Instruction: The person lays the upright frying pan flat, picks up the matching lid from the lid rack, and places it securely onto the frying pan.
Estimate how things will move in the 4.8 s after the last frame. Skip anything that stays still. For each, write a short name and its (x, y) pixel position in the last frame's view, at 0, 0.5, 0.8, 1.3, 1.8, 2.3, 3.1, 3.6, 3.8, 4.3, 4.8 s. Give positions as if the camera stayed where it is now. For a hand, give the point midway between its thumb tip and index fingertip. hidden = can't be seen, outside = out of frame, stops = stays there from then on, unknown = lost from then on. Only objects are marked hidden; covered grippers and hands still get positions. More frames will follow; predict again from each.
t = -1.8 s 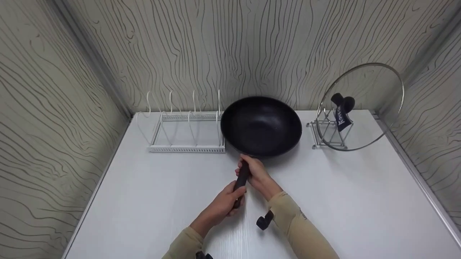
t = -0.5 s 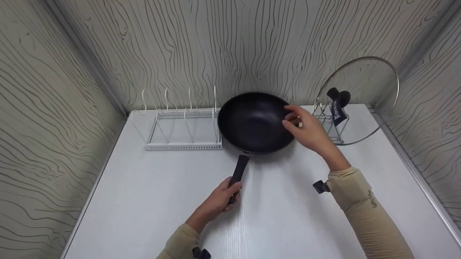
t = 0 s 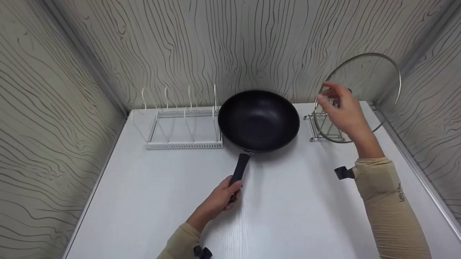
right hand: (326, 96) (357, 90) (358, 94) (351, 101) (348, 99) (344, 98) (343, 97) (340, 101) stops

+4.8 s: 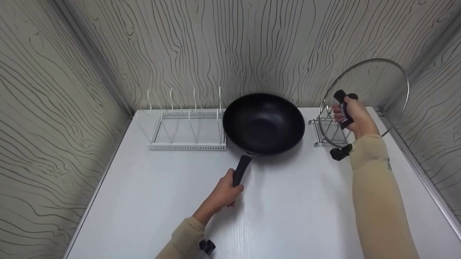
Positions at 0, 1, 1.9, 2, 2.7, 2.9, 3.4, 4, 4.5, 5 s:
glass lid with black handle: (362, 103) (363, 104) (363, 103) (362, 103) (362, 103) (362, 103) (361, 101) (363, 99) (366, 98) (370, 97)
left hand: (247, 188) (228, 173) stops

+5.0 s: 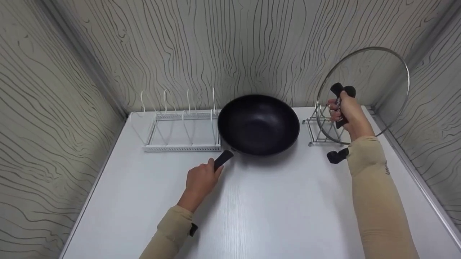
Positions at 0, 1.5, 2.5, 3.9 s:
glass lid with black handle: (362, 96) (368, 94) (371, 88) (376, 87)
right hand: (341, 103) (345, 100) (346, 96) (350, 94)

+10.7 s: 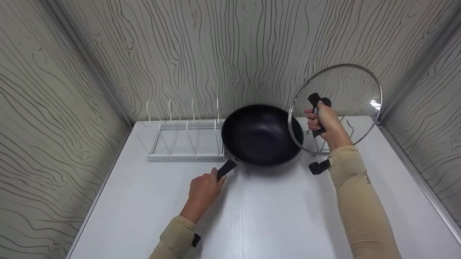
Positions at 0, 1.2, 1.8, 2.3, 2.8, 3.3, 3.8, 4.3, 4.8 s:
glass lid with black handle: (335, 109) (328, 111) (325, 112) (323, 112) (320, 114) (318, 113) (316, 114) (314, 115) (311, 116)
right hand: (318, 113) (312, 113) (311, 114) (310, 114) (307, 115) (305, 115) (302, 116) (300, 117) (298, 117)

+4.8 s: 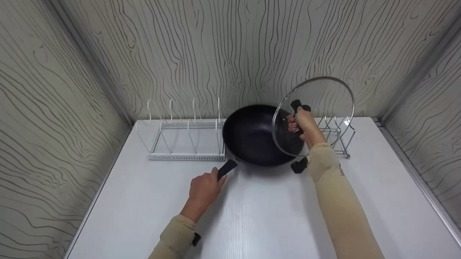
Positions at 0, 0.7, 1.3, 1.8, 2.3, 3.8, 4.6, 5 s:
glass lid with black handle: (313, 117) (310, 117) (309, 117) (307, 119) (305, 118) (301, 119) stops
right hand: (300, 118) (297, 119) (296, 119) (294, 120) (292, 120) (288, 121) stops

